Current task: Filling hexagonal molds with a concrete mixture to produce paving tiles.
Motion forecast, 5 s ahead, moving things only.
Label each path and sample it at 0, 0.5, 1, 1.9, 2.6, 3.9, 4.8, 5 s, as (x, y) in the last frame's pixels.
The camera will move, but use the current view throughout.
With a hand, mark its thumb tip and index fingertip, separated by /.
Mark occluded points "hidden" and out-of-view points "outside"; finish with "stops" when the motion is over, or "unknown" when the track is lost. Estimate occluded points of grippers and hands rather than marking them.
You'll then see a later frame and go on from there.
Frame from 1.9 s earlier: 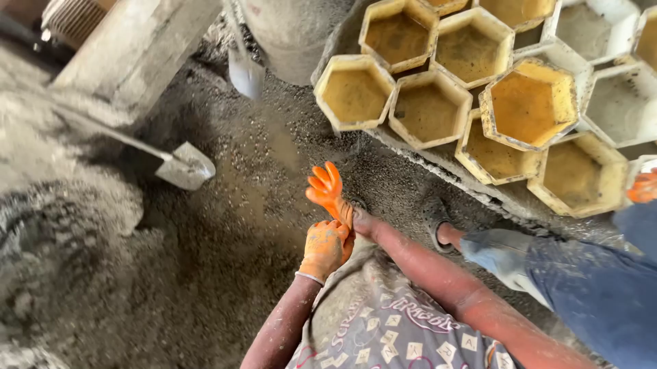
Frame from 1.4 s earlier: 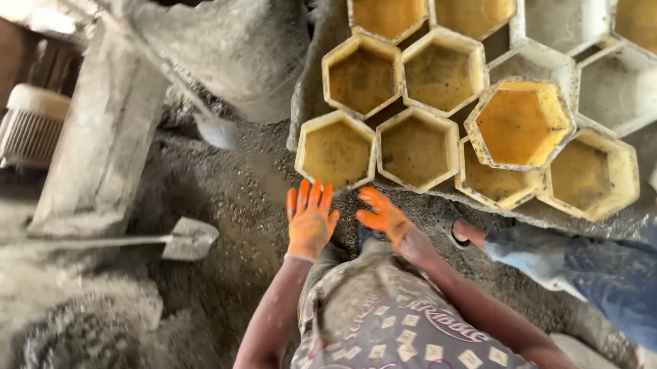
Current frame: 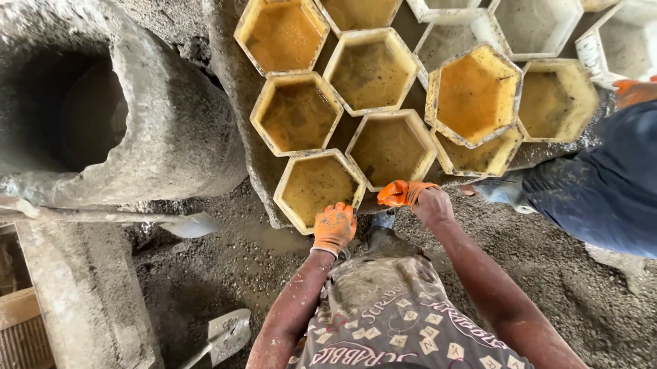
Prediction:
yellow hexagonal mold: (319, 191) (326, 190) (310, 176) stops
left hand: (354, 220)/(348, 214) (364, 226)/(353, 213) (355, 128)/(344, 119) (360, 43)/(358, 5) (395, 127)/(382, 110) (325, 104)/(320, 99) (352, 88)/(351, 71) (360, 78)/(357, 66)
right hand: (415, 196)/(419, 199) (412, 198)/(404, 194) (498, 54)/(498, 36) outside outside (470, 111)/(460, 112) (456, 136)/(455, 138) (449, 136)/(441, 132)

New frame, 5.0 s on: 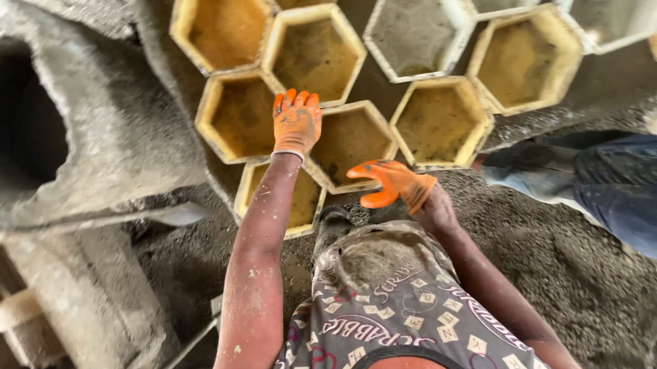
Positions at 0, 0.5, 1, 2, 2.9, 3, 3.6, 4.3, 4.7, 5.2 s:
left hand: (318, 112)/(315, 98) (377, 188)/(369, 172) (367, 163)/(360, 148) (376, 179)/(369, 173) (407, 201)/(402, 197) (406, 197)/(399, 194) (385, 163)/(377, 144) (418, 200)/(408, 199) (413, 190)/(404, 177) (388, 174)/(376, 178)
right hand: (405, 189)/(400, 181) (422, 188)/(405, 172) (367, 158)/(346, 150) (369, 156)/(357, 152) (371, 169)/(356, 149) (374, 157)/(365, 134) (379, 161)/(395, 113) (379, 119)/(349, 113) (369, 117)/(341, 94) (362, 123)/(342, 127)

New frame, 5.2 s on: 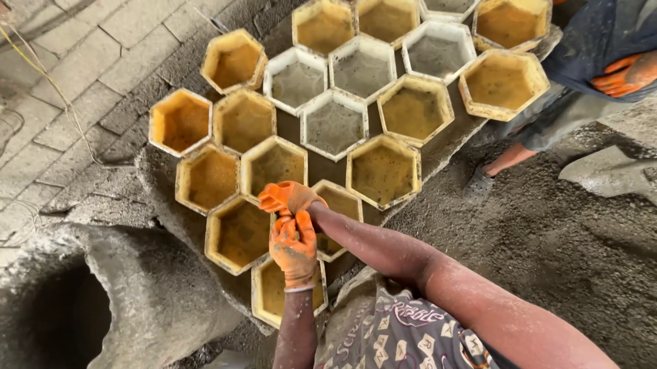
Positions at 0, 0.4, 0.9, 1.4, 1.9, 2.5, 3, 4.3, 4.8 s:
yellow hexagonal mold: (289, 288) (289, 288) (289, 288) (289, 288) (289, 288) (289, 288) (289, 288) (289, 288) (311, 267)
yellow hexagonal mold: (328, 218) (328, 218) (328, 218) (328, 218) (328, 218) (328, 218) (328, 218) (345, 200) (369, 210)
yellow hexagonal mold: (383, 170) (383, 170) (383, 170) (383, 170) (383, 170) (383, 170) (383, 170) (400, 146) (405, 145)
left hand: (301, 214)/(297, 221) (312, 231)/(302, 224) (296, 212)/(290, 224) (325, 247)/(310, 250) (330, 246)/(316, 245) (332, 242)/(331, 244) (344, 229)/(342, 235) (323, 219)/(308, 214) (337, 209)/(336, 206)
right hand: (265, 190)/(262, 200) (286, 196)/(287, 194) (291, 235)/(282, 227) (296, 244)/(300, 239) (293, 228)/(299, 216) (298, 231)/(297, 218) (302, 241)/(297, 243) (386, 181)/(389, 177) (390, 174)/(396, 172)

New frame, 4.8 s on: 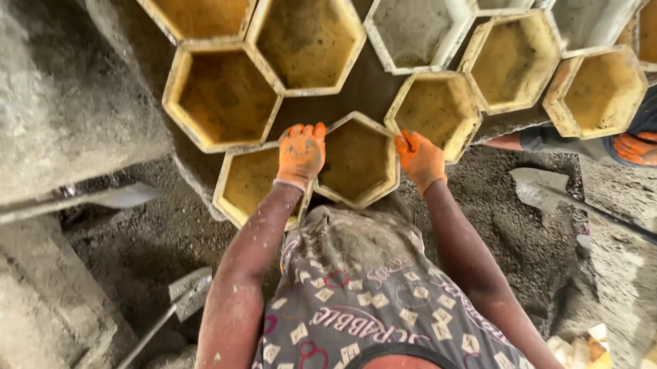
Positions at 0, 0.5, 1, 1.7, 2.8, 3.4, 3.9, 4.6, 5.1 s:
yellow hexagonal mold: (262, 188) (267, 191) (271, 197) (266, 193) (263, 176) (270, 174) (294, 170) stops
yellow hexagonal mold: (354, 160) (356, 150) (354, 154) (350, 153) (355, 150) (367, 147) (397, 150) stops
yellow hexagonal mold: (433, 116) (439, 117) (442, 121) (438, 123) (448, 129) (464, 127) (486, 130) stops
yellow hexagonal mold: (510, 62) (510, 62) (510, 62) (510, 62) (510, 62) (510, 62) (532, 91) (477, 110) (477, 110)
yellow hexagonal mold: (595, 92) (595, 92) (595, 92) (595, 92) (595, 92) (595, 92) (595, 92) (568, 102) (538, 102)
white hexagonal mold: (587, 18) (587, 18) (587, 18) (587, 18) (587, 18) (587, 18) (587, 18) outside outside
left hand: (318, 136)/(319, 131) (312, 138)/(312, 132) (320, 170)/(299, 169) (306, 164)/(300, 171) (316, 148)/(300, 149) (320, 147)/(305, 154) (411, 179)/(404, 151) (551, 72)/(571, 48) (647, 11)/(654, 1)
right hand: (399, 137)/(402, 134) (405, 126)/(400, 124) (388, 139)/(400, 134) (387, 136)/(396, 131) (389, 132)/(398, 132) (395, 137)/(403, 137) (484, 121)/(486, 126) (552, 110)/(548, 112) (542, 92)/(531, 99)

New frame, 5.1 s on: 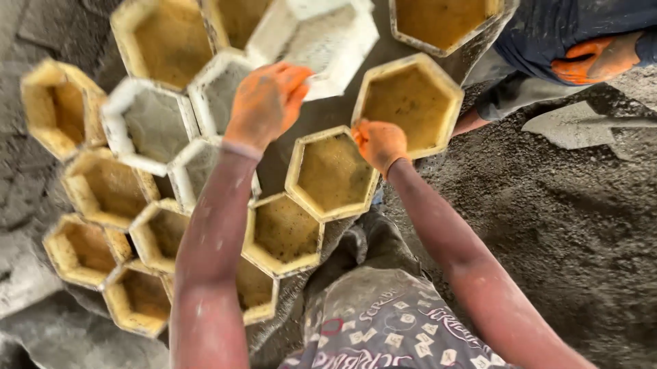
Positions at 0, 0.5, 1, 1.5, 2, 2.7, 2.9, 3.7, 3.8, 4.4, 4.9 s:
yellow hexagonal mold: (408, 106) (363, 123) stops
white hexagonal mold: (313, 43) (297, 123) (287, 135) (235, 164) (235, 161) hidden hidden hidden hidden hidden hidden
white hexagonal mold: (228, 92) (228, 92) (228, 92) (228, 92) (228, 92) (228, 92) (228, 92) (239, 121) (239, 120) (233, 115) (233, 115)
yellow hexagonal mold: hidden (246, 15) (246, 15) (246, 15) (246, 15) (246, 15) (246, 15) (306, 37) (306, 38) (335, 9) (335, 9)
white hexagonal mold: (205, 174) (205, 174) (205, 174) (205, 174) (205, 174) (205, 174) (205, 174) (205, 174) (205, 174) (191, 184) (241, 144)
left hand: (305, 86)/(308, 73) (297, 177)/(307, 164) (293, 186)/(297, 170) (254, 203)/(248, 196) (252, 201)/(247, 190) unknown
right hand: (358, 130)/(361, 136) (411, 55)/(420, 37) (359, 34)/(363, 8) (332, 36)/(337, 36) outside/(355, 9) outside outside (322, 93)/(328, 89) (318, 95)/(328, 92) (290, 119)/(285, 111) (284, 152)/(280, 145)

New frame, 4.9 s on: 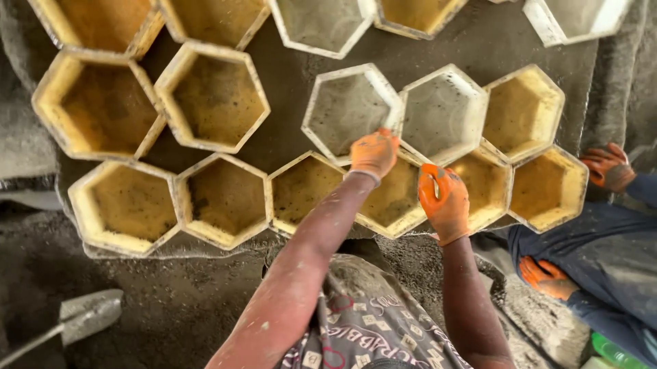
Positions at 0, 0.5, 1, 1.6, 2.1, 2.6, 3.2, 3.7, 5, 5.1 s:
white hexagonal mold: (442, 114) (447, 126) (450, 124) (436, 123) (420, 100) stops
white hexagonal mold: (352, 113) (373, 122) (373, 124) (353, 123) (334, 106) stops
yellow hexagonal mold: (211, 96) (211, 96) (259, 122) (238, 134) (247, 121) stops
dark yellow hexagonal mold: (97, 105) (97, 105) (97, 105) (97, 105) (152, 127) (129, 124) stops
orange hexagonal mold: (94, 21) (94, 21) (94, 21) (94, 21) (94, 21) (94, 21) (70, 18) (83, 26) (67, 40) (71, 43)
yellow hexagonal mold: (214, 17) (214, 17) (214, 17) (214, 17) (214, 17) outside (200, 9) (203, 11) (206, 45) (206, 45)
white hexagonal mold: (322, 19) (322, 19) (322, 19) (322, 19) (322, 19) (322, 19) (322, 19) (322, 19) (322, 19) outside
left hand: (397, 140)/(386, 141) (325, 159)/(323, 140) (309, 146)/(305, 148) (268, 153)/(251, 136) (213, 169)/(215, 150) (137, 91)/(115, 67) (132, 79)/(135, 80) (126, 99)/(127, 96) (176, 107)/(169, 80) (176, 106)/(171, 80)
right hand: (424, 177)/(425, 169) (396, 142)/(408, 143) (400, 137)/(410, 147) (384, 137)/(394, 148) (311, 121)/(317, 107) (204, 65)/(206, 51) (189, 69)/(193, 67) (196, 75)/(198, 77) outside (274, 45)/(285, 40)

